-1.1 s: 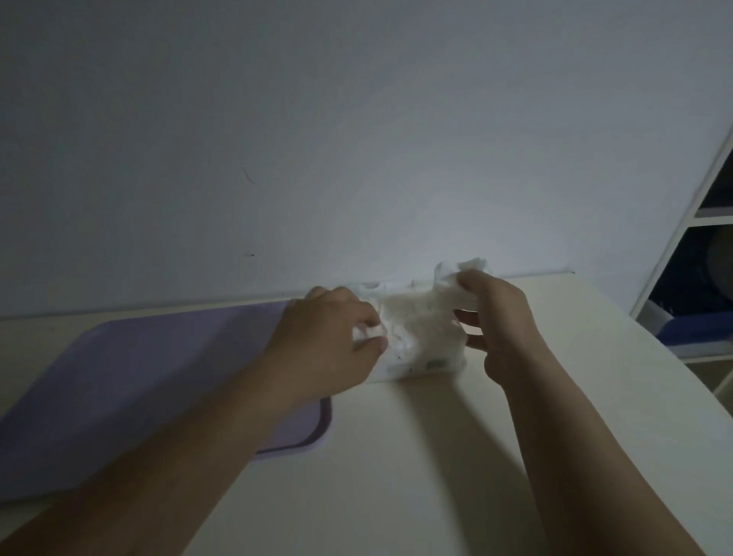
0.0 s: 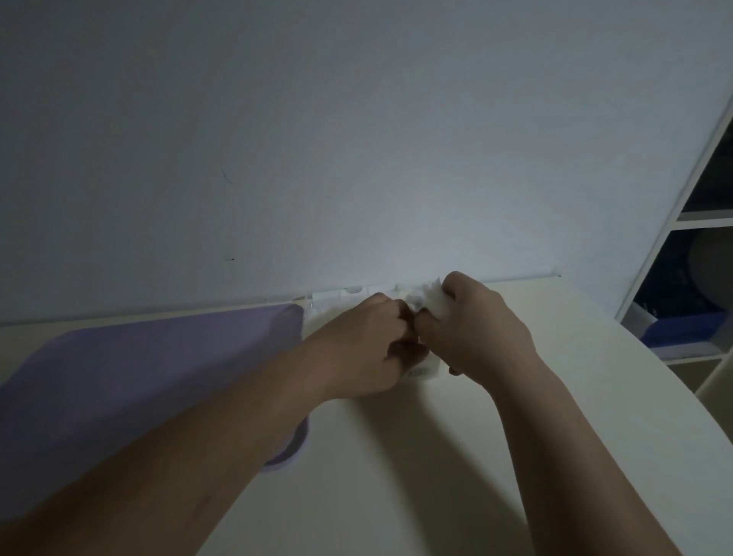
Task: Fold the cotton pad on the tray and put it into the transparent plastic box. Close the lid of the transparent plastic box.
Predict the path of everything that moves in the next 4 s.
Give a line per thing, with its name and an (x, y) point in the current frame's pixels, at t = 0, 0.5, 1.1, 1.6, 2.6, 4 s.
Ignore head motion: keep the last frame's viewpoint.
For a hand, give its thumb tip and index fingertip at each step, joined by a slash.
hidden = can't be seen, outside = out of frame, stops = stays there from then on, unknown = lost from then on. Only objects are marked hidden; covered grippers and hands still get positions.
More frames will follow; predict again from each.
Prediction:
white cotton pad: (431, 300) (425, 317) (419, 316) (414, 319) hidden hidden
transparent plastic box with hinged lid: (372, 321) (372, 321) (372, 321) (372, 321) (371, 340) (362, 333)
left hand: (421, 340)/(401, 359) (409, 346)/(397, 361) (416, 355)/(412, 346) (410, 350)/(395, 354) (301, 314)/(303, 312) (337, 332)/(336, 313)
right hand: (424, 306)/(444, 312) (421, 341)/(447, 333) (413, 317)/(449, 340) (423, 324)/(446, 333) (428, 305)/(430, 329) (423, 304)/(414, 320)

